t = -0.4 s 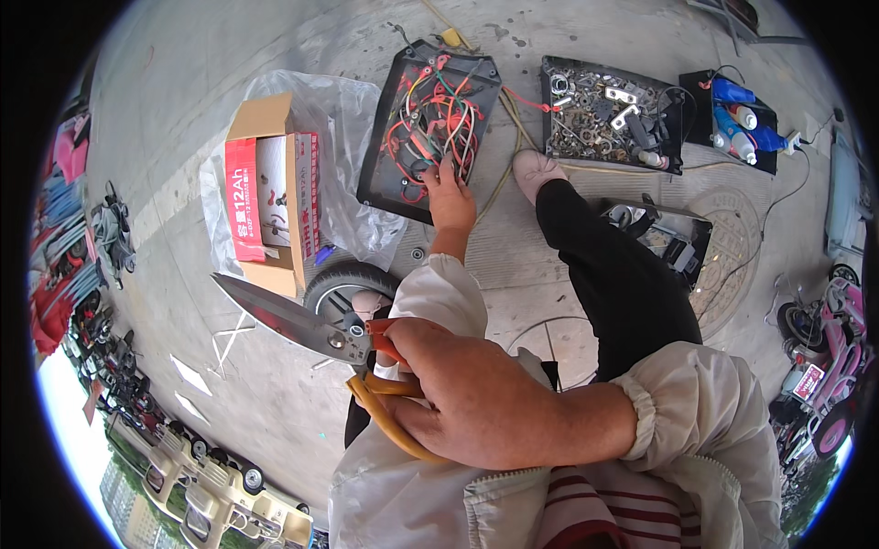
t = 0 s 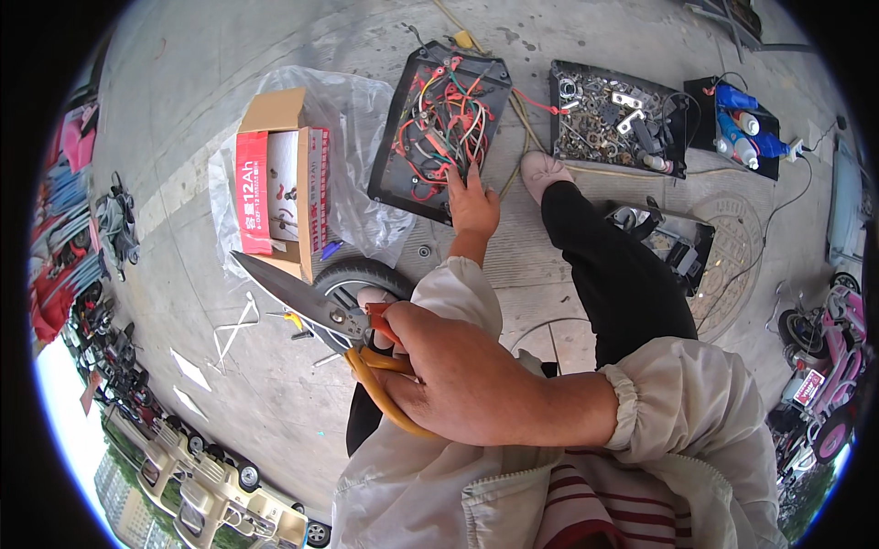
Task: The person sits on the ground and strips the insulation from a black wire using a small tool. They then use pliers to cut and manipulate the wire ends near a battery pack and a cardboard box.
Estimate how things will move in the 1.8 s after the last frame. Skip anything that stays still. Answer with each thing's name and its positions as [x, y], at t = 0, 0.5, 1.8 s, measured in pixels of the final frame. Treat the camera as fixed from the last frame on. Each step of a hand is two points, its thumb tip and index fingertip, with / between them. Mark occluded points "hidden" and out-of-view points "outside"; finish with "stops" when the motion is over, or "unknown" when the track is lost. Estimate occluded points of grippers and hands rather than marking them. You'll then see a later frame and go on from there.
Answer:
scissors with yellow and red handles: [349, 324] [338, 313] [364, 293]
left hand: [490, 189]/[471, 162] [420, 197]/[399, 186] [449, 184]/[433, 172]
right hand: [380, 375]/[392, 325] [358, 359]/[379, 327] [378, 353]/[411, 327]

